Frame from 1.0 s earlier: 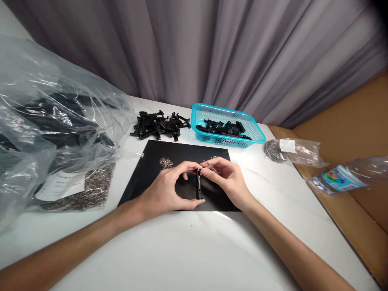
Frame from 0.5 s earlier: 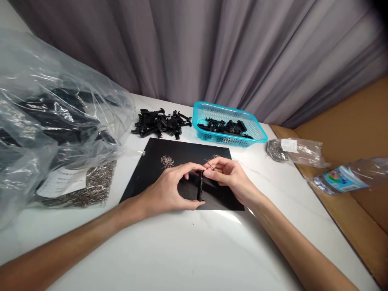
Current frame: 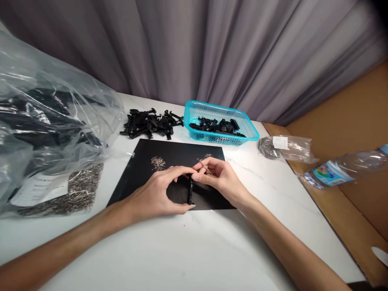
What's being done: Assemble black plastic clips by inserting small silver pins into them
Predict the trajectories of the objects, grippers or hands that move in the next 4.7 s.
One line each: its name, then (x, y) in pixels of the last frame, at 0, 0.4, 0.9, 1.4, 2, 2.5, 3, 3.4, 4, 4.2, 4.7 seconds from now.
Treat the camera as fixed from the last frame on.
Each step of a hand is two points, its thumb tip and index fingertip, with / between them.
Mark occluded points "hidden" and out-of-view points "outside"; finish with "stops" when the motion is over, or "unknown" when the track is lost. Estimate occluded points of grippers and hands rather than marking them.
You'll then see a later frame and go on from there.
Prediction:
black plastic clip: (190, 189) (190, 183) (190, 184) (189, 186) (190, 186) (189, 178) (194, 172) (193, 173) (188, 174) (182, 172) (167, 147)
thin metal pusher tool: (202, 165) (217, 161) (203, 167) (202, 171) (203, 169) (198, 177) (202, 173) (201, 173) (196, 174) (193, 181) (184, 196)
left hand: (190, 203)/(195, 176) (196, 202)/(194, 174) (195, 204)/(194, 176) (194, 208)/(196, 174) (195, 206)/(197, 173) (195, 199)/(193, 165) (165, 163)/(167, 156) (162, 180)/(171, 157) (182, 208)/(189, 157) (186, 190)/(187, 159) (174, 158)/(167, 138)
right hand: (192, 177)/(195, 171) (218, 149)/(203, 162) (206, 158)/(201, 168) (202, 162)/(196, 173) (206, 158)/(200, 171) (186, 179)/(188, 184) (192, 173)/(197, 177) (191, 174)/(196, 177) (187, 178)/(190, 179) (186, 177)/(185, 184) (178, 196)/(174, 189)

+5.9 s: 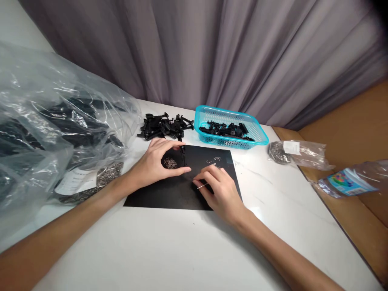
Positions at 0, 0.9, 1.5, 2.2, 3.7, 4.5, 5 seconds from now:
black plastic clip: (183, 156) (191, 171) (192, 173) (193, 177) (196, 182) (192, 174) (193, 174)
thin metal pusher tool: (203, 186) (204, 192) (201, 193) (204, 187) (205, 191) (219, 177) (204, 183)
left hand: (188, 168)/(185, 147) (190, 181)/(202, 156) (190, 181)/(201, 156) (192, 183)/(204, 164) (196, 190)/(208, 168) (193, 186)/(200, 160) (193, 186)/(198, 162)
right hand: (199, 180)/(196, 182) (201, 185)/(195, 186) (201, 185)/(193, 189) (196, 189)/(200, 188) (198, 197)/(200, 198) (220, 163)/(209, 179) (209, 175)/(203, 184)

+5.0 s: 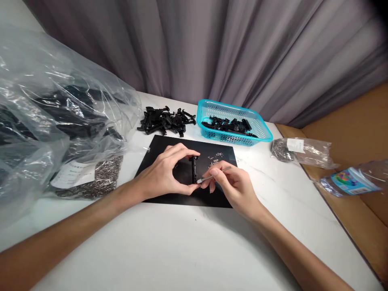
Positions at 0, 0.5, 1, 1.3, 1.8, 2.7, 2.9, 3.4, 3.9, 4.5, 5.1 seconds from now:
black plastic clip: (194, 170) (192, 171) (195, 172) (192, 164) (192, 156) (235, 133) (243, 129) hidden hidden hidden hidden
black plastic clip: hidden hidden hidden hidden hidden hidden hidden hidden (154, 131) (188, 152) (193, 165)
thin metal pusher tool: (207, 179) (205, 181) (207, 176) (207, 173) (209, 168) hidden hidden hidden hidden hidden hidden
left hand: (194, 181)/(200, 157) (193, 182)/(196, 159) (197, 187)/(200, 160) (197, 178)/(197, 154) (193, 171)/(188, 137) (160, 137)/(167, 131) (157, 138)/(165, 131) (155, 138)/(158, 137) (155, 136)/(160, 137) (183, 152)/(188, 152) (197, 165)/(195, 168)
right hand: (212, 170)/(205, 180) (211, 173)/(199, 183) (228, 159)/(219, 175) (202, 186)/(191, 180) (205, 169)/(203, 175) (235, 137)/(232, 141) (241, 125)/(238, 128) (214, 164)/(208, 165) (210, 168)/(203, 167) (207, 169)/(205, 171) (206, 168)/(206, 171)

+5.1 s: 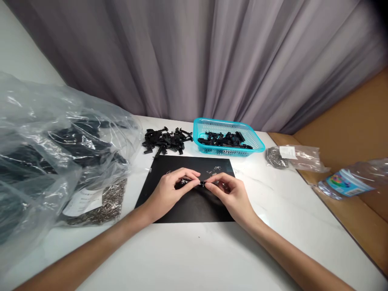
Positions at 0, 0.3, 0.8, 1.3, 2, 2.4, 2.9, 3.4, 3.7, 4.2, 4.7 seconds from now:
black plastic clip: (195, 182) (195, 180) (201, 185) (199, 187) (198, 187) (199, 192) (197, 188) (195, 186) stops
thin metal pusher tool: hidden hidden hidden hidden hidden hidden hidden (212, 192) (206, 196) (205, 196) (223, 166)
left hand: (198, 182)/(197, 184) (199, 178)/(193, 184) (197, 192)/(209, 176) (205, 204)/(206, 172) (196, 198)/(204, 174) (196, 198)/(207, 178) (200, 199)/(203, 174) (202, 199)/(200, 172) (198, 198)/(198, 172) (193, 197)/(194, 173) (201, 197)/(199, 172)
right hand: (207, 184)/(208, 186) (208, 184)/(209, 186) (211, 180)/(211, 182) (204, 193)/(204, 195) (202, 202)/(198, 205) (200, 205)/(205, 202) (204, 195)/(203, 199) (218, 186)/(213, 196) (211, 195)/(202, 202) (211, 192)/(200, 203) (234, 170)/(221, 186)

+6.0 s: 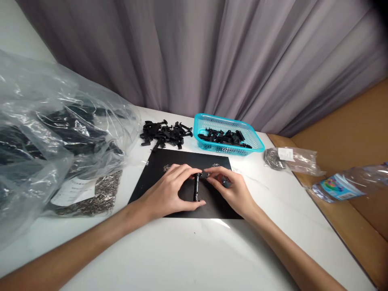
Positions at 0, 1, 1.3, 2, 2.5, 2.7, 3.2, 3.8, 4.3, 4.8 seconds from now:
black plastic clip: (196, 187) (199, 190) (199, 191) stops
thin metal pusher tool: hidden hidden (234, 194) (228, 197) hidden hidden hidden (214, 177) (210, 180) (210, 180)
right hand: (209, 178)/(205, 172) (212, 180)/(210, 180) (213, 181)/(210, 182) (210, 181)/(205, 182) (211, 181)/(205, 182) (211, 184)/(202, 182) (209, 186)/(202, 184) (221, 173)/(215, 178) (214, 179)/(204, 181) (217, 176)/(207, 181)

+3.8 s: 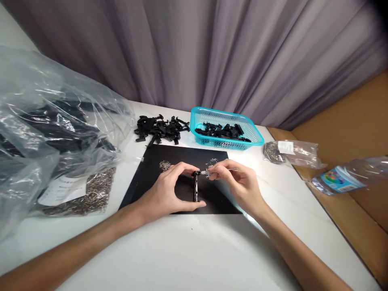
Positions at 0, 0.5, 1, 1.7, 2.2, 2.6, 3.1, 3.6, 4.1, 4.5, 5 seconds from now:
black plastic clip: (196, 187) (195, 188) (197, 189) (197, 186) (231, 134) hidden hidden hidden hidden hidden hidden
black plastic clip: hidden hidden hidden hidden hidden hidden hidden (177, 153) (187, 164) (195, 165) (190, 177)
thin metal pusher tool: (210, 172) (207, 176) (206, 176) hidden hidden hidden hidden (188, 192) (199, 178) (204, 177) hidden
left hand: (201, 203)/(198, 174) (200, 201)/(199, 177) (200, 205)/(200, 179) (202, 204)/(201, 174) (155, 147)/(157, 139) (153, 151)/(155, 148) (157, 147)/(160, 149) (176, 157)/(179, 154) (182, 166)/(189, 163) (196, 176)/(196, 163) (200, 196)/(198, 159)
right hand: (217, 168)/(211, 174) (210, 174)/(200, 177) (213, 171)/(203, 177) (193, 189)/(197, 195) (227, 133)/(230, 137) (190, 170)/(190, 164) (182, 184)/(179, 186) (188, 184)/(185, 186) (202, 175)/(193, 175) (204, 171)/(193, 164) (196, 173)/(196, 173)

